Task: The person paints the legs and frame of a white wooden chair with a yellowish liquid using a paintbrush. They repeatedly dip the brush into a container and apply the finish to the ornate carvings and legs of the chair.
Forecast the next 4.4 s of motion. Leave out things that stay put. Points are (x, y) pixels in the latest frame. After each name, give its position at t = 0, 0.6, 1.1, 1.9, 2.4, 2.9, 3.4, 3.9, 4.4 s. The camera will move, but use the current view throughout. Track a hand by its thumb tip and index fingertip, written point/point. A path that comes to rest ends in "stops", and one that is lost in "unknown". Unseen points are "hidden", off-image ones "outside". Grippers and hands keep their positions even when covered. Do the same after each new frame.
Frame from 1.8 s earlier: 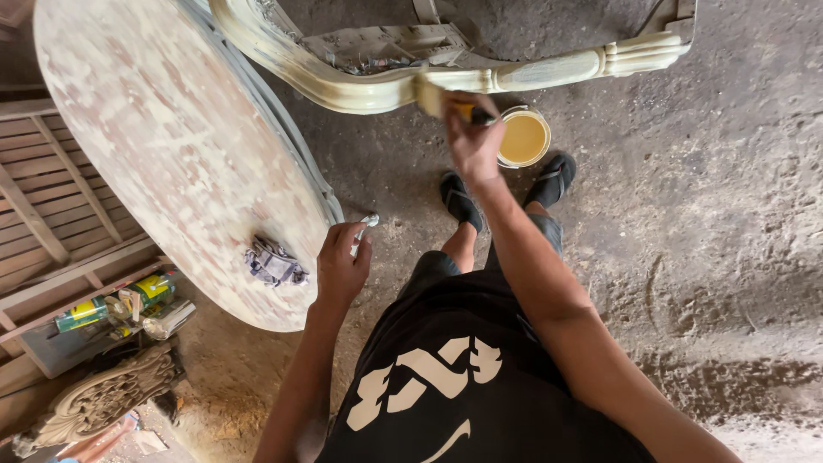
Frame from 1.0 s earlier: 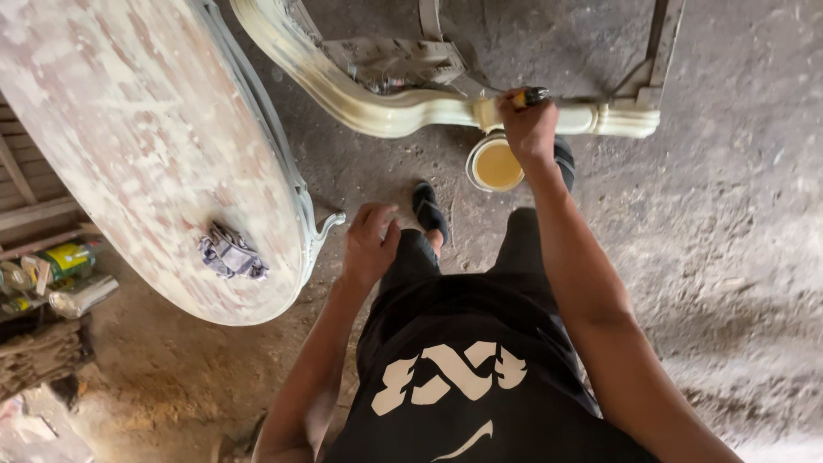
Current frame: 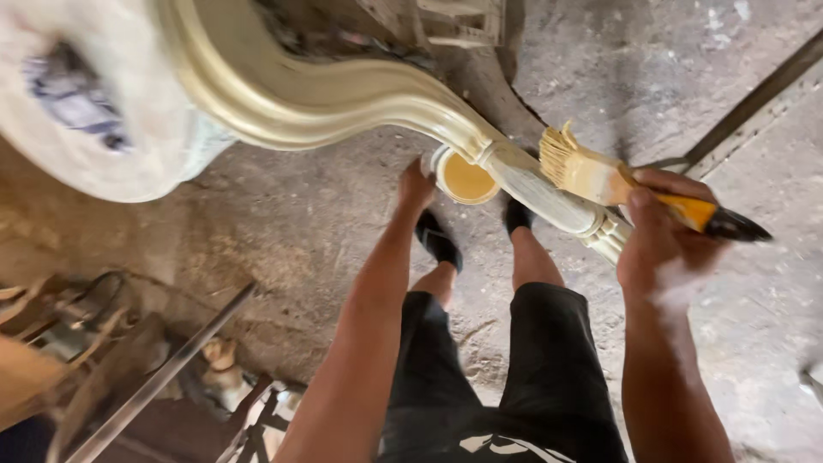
paintbrush with yellow and black handle: (639, 189) (587, 191) (560, 199) (529, 168) (366, 33) outside outside outside outside
white pail of yellowish paint: (465, 174) (477, 136) (488, 133) (405, 121) (279, 151) (306, 168) (289, 155) (277, 144) (274, 148)
left hand: (434, 166)/(417, 147) (467, 141)/(457, 137) (477, 140)/(469, 137) (382, 127)/(377, 139) (250, 165)/(258, 174) (266, 185)/(279, 187) (253, 178)/(265, 172) (238, 162)/(250, 163) (234, 167)/(247, 166)
right hand: (642, 189)/(652, 184) (590, 197)/(609, 186) (563, 203)/(580, 197) (521, 167)/(532, 160) (359, 37)/(368, 30) outside outside outside outside

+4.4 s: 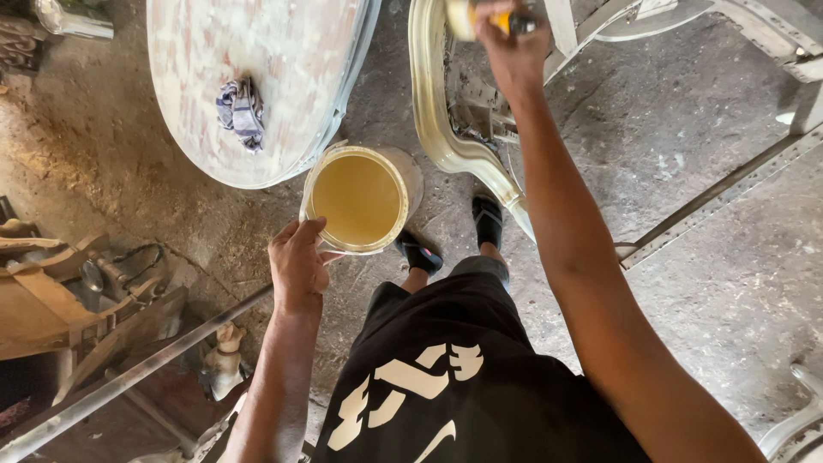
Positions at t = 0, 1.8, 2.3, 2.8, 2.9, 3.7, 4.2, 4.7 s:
paintbrush with yellow and black handle: (491, 21) hidden hidden hidden (497, 7) (505, 7) (533, 97) (540, 138)

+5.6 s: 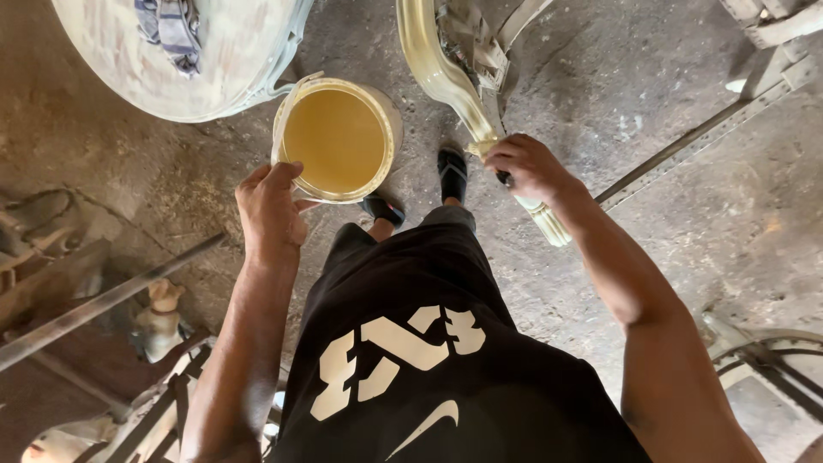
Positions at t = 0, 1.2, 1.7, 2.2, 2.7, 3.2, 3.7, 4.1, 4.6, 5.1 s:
paintbrush with yellow and black handle: (492, 162) outside outside outside outside outside (422, 69) (471, 107) (549, 111) hidden
white pail of yellowish paint: (336, 139) (345, 109) (343, 56) (355, 40) (369, 62) (372, 61) (418, 43) (409, 44) (405, 42) (401, 68)
left hand: (292, 165)/(301, 162) (306, 117)/(310, 128) (301, 69)/(302, 86) (304, 59)/(312, 78) (326, 71)/(332, 82) (331, 68)/(337, 78) (382, 42)/(379, 65) (374, 41)/(369, 64) (361, 39)/(370, 49) (354, 75)/(361, 86)
right hand: (503, 183)/(488, 168) outside outside outside outside outside (440, 69)/(416, 62) (485, 141)/(454, 120) (553, 122)/(550, 108) outside

